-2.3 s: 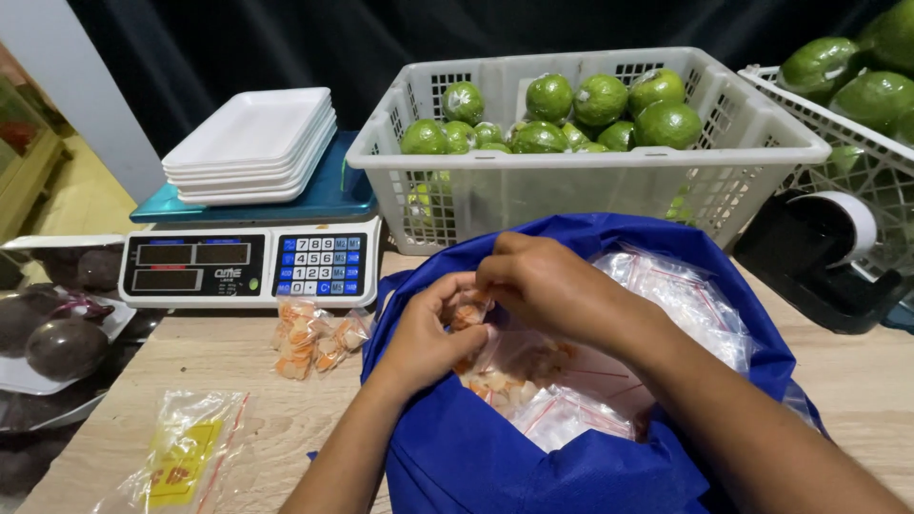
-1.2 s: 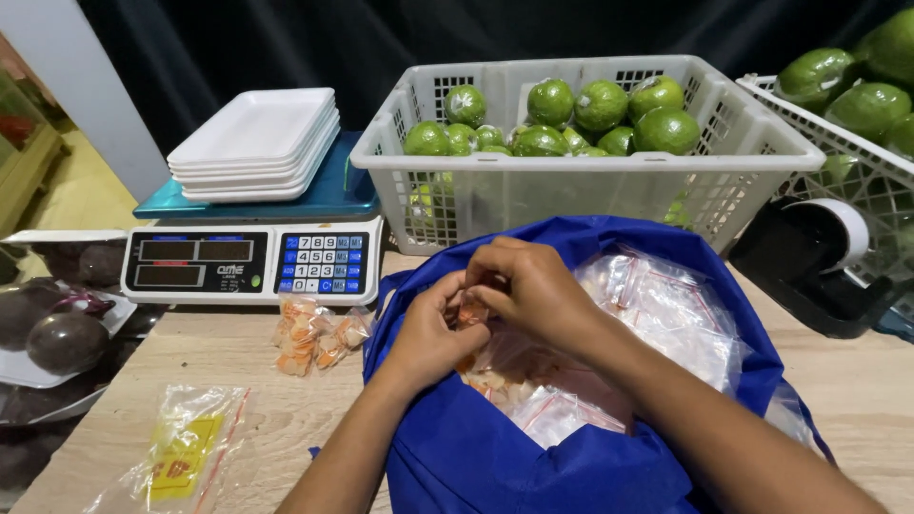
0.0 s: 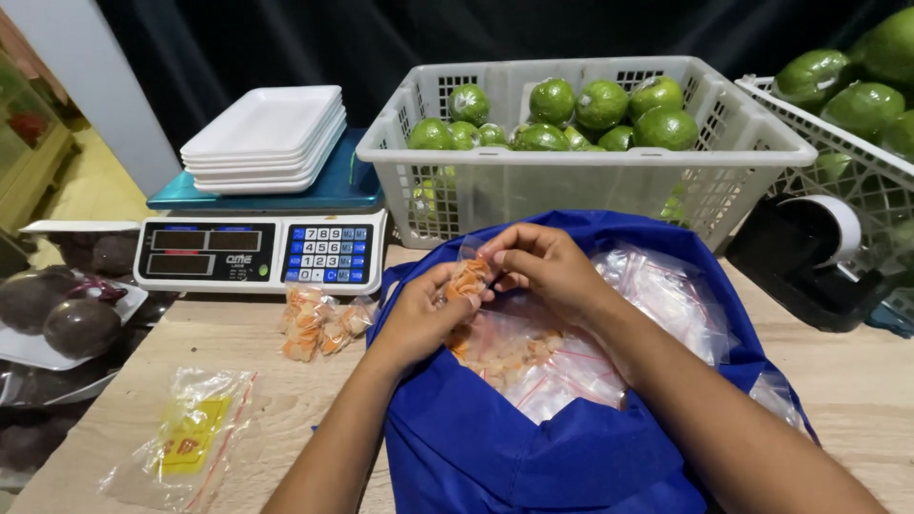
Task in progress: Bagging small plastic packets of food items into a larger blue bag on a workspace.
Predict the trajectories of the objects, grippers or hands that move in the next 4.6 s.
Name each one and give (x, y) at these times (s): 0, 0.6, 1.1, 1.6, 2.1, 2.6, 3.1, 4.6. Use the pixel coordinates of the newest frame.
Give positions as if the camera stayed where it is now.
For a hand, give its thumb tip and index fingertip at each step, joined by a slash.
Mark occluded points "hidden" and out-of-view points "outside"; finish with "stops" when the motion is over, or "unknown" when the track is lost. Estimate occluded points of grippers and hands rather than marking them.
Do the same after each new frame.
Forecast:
small clear packet of orange slices: (468, 281) (474, 285) (472, 322) (457, 324) (450, 302) (235, 317) (249, 323) (273, 314)
left hand: (484, 300)/(485, 268) (477, 280)/(482, 268) (482, 283)/(490, 275) (449, 308)/(455, 296) (431, 278)/(436, 269) (230, 290)/(246, 290) (233, 294)/(259, 280) (520, 347)/(489, 326)
right hand: (493, 258)/(486, 253) (492, 250)/(490, 253) (494, 261)/(492, 264) (492, 257)/(490, 261) (493, 258)/(491, 261) (500, 256)/(501, 261) stops

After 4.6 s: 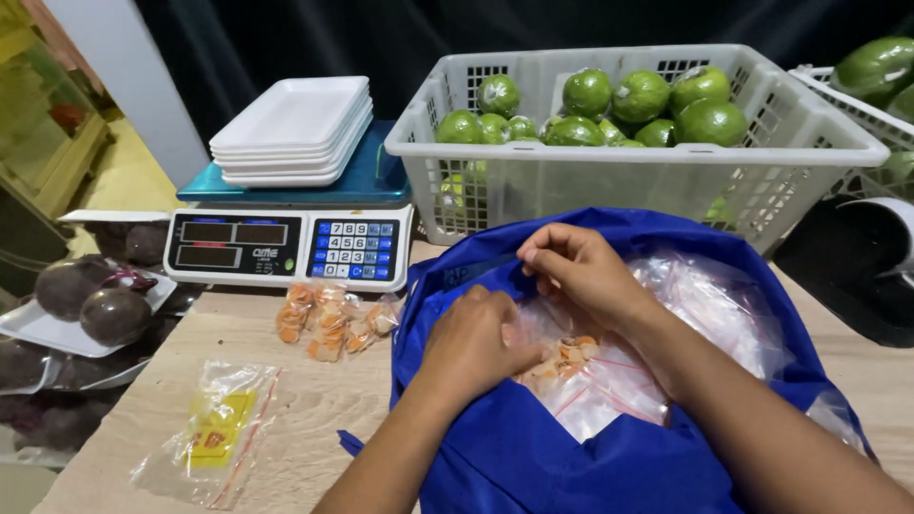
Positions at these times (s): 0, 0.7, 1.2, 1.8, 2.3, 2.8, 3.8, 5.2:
small clear zip packet: hidden (474, 254) (480, 259) (496, 286) (501, 285) (502, 282) (488, 285) (497, 284)
left hand: (542, 350)/(510, 327) (466, 276)/(449, 262) (486, 271)/(440, 212) (494, 288)/(491, 293) (517, 314)/(491, 251) (519, 308)/(492, 252) (505, 305)/(491, 247) (511, 322)/(499, 239)
right hand: (526, 255)/(522, 257) (504, 267)/(498, 270) (510, 268)/(513, 265) (501, 303)/(509, 301) (512, 292)/(516, 296) (512, 284)/(517, 292) (504, 288)/(500, 288) (512, 287)/(519, 289)

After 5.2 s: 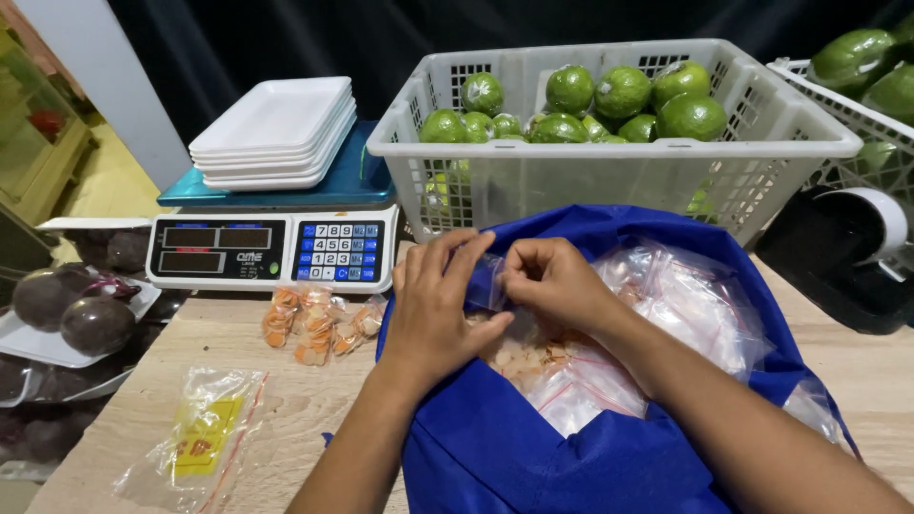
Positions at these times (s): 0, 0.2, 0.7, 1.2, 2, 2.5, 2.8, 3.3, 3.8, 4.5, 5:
small clear zip packet: (488, 283) (489, 292) (493, 297) (466, 274) (465, 280) (468, 281) (468, 281) (494, 290) stops
pinch of orange and white slices: hidden hidden hidden hidden hidden hidden (502, 323) (527, 239) (515, 242) (507, 259) (499, 265)
left hand: (503, 321)/(489, 238) (497, 327)/(499, 261) (502, 328)/(498, 259) (487, 286)/(461, 232) (487, 281)/(464, 237) (492, 286)/(468, 240) (491, 283)/(468, 239) (520, 310)/(500, 255) stops
right hand: (505, 285)/(511, 287) (504, 290)/(508, 293) (501, 284)/(506, 293) (500, 293)/(491, 299) (489, 371)/(469, 350) (494, 370)/(504, 376) (506, 327)/(499, 320) (514, 246)/(513, 236) (494, 255)/(492, 243) (508, 267)/(502, 271) (505, 271)/(504, 281)

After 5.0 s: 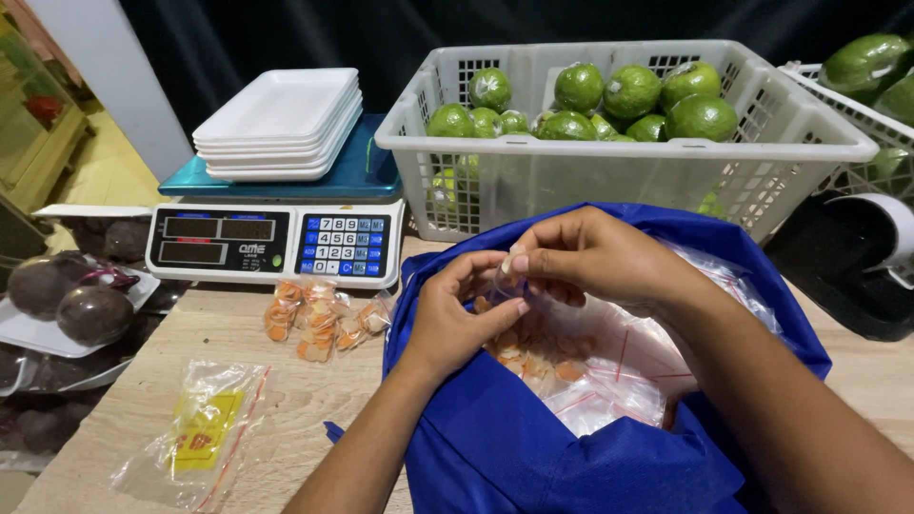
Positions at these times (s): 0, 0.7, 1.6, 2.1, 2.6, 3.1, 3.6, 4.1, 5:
small clear zip packet: (506, 288) (506, 289) (478, 285) (480, 287) (497, 285) stops
left hand: (531, 307)/(510, 256) (531, 303)/(509, 254) (491, 269)/(473, 240) (495, 273)/(477, 241) (518, 295)/(503, 251) (526, 303)/(514, 255) stops
right hand: (516, 269)/(514, 280) (522, 268)/(516, 267) (505, 368)/(499, 355) (511, 363)/(503, 363) (517, 258)/(503, 237) (509, 259)/(496, 237) (512, 270)/(507, 248) (513, 269)/(506, 249) (509, 270)/(498, 247)

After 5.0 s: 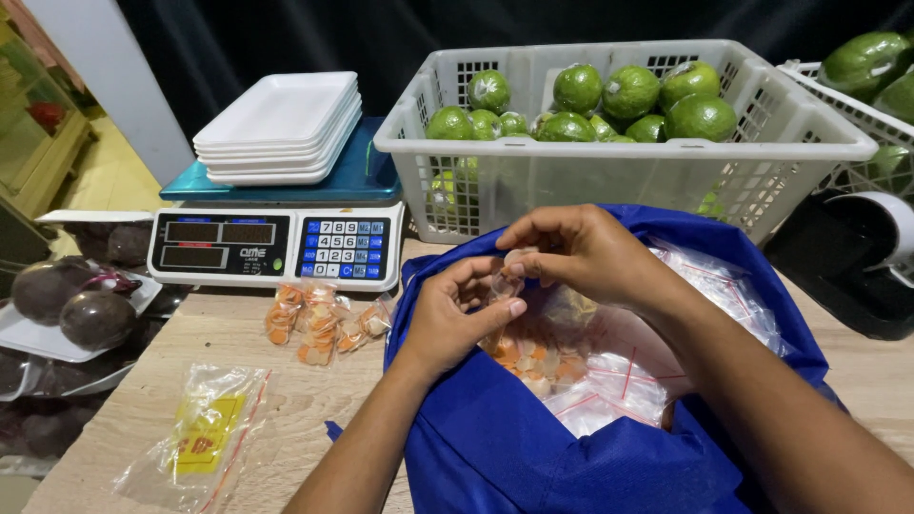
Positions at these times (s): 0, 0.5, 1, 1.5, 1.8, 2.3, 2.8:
small clear zip packet: (501, 290) (496, 293) (478, 291) stops
left hand: (527, 305)/(515, 259) (507, 288)/(496, 251) (480, 265)/(478, 247) (487, 269)/(479, 248) (488, 271)/(480, 248) (491, 273)/(482, 250) (499, 279)/(489, 250)
right hand: (508, 271)/(497, 248) (515, 259)/(513, 254) (508, 366)/(498, 354) (516, 394)/(514, 394) (501, 390)/(502, 386) (525, 393)/(519, 390) (530, 343)/(515, 345)

